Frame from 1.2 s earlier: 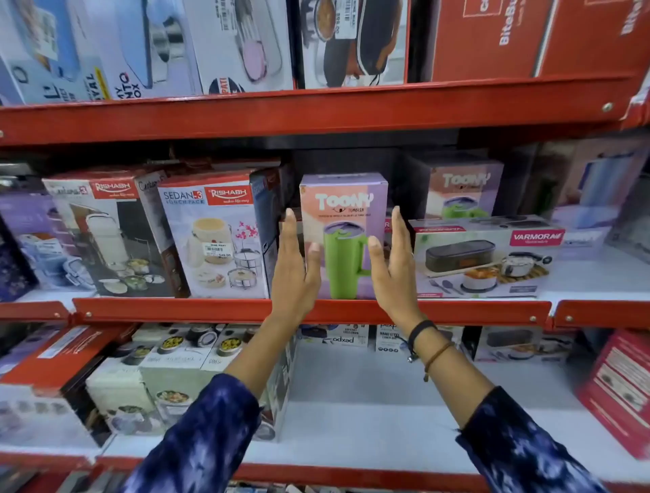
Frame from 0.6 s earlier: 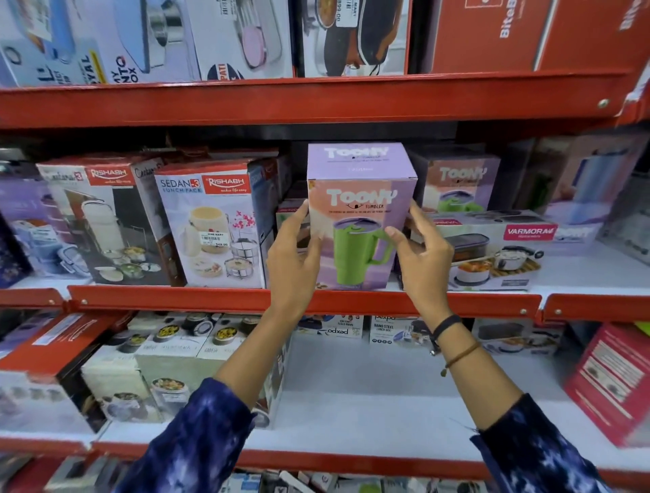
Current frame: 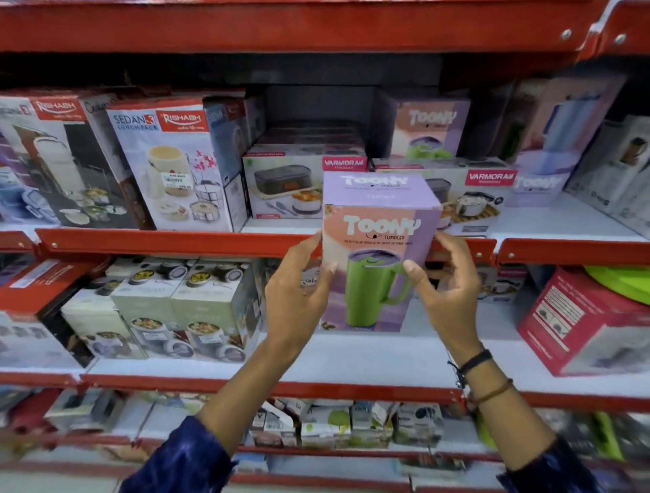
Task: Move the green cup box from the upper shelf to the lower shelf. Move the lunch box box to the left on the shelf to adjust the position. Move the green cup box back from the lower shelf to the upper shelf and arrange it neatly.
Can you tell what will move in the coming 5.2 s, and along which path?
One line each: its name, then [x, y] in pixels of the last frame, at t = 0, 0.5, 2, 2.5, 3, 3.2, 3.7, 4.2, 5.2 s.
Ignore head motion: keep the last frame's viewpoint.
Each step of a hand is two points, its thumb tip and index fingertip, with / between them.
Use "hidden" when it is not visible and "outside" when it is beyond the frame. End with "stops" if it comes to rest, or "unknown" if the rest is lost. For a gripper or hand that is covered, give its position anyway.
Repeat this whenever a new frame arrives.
purple Toony green tumbler box: [374, 259] [376, 327] [373, 334] stops
white Varmora lunch box carton: [447, 198] [447, 198] [444, 190] [427, 178] [409, 194] [378, 176] [309, 196] stops
left hand: [332, 262]/[318, 232] [347, 334]/[340, 313] [379, 204]/[363, 184] [338, 197]/[327, 171] [324, 210]/[313, 187] [307, 195]/[288, 167] [284, 206]/[255, 184] [303, 209]/[270, 180] [342, 347]/[341, 326]
right hand: [411, 258]/[428, 234] [403, 333]/[411, 313] [498, 207]/[511, 184] [500, 201]/[518, 168] [482, 212]/[498, 180] [443, 199]/[464, 164] [357, 217]/[377, 187] [357, 215]/[367, 163] [399, 348]/[402, 320]

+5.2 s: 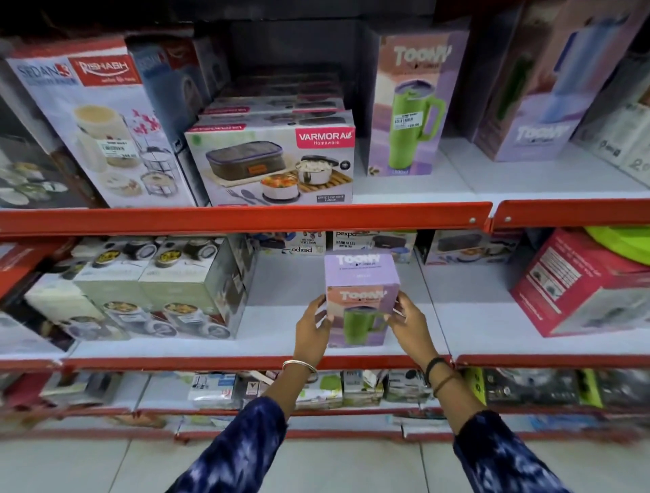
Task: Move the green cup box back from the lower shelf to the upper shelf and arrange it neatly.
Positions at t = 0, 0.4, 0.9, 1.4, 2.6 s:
purple Toony green tumbler box: [360, 305] [378, 283] [392, 253] [455, 94] [427, 125]
left hand: [327, 322]/[326, 299] [337, 293]/[332, 270] [345, 244]/[346, 222] [388, 139]/[375, 91] [394, 135]/[400, 85]
right hand: [386, 320]/[389, 291] [413, 297]/[424, 270] [440, 246]/[452, 217] [470, 144]/[524, 81] [445, 122]/[464, 71]

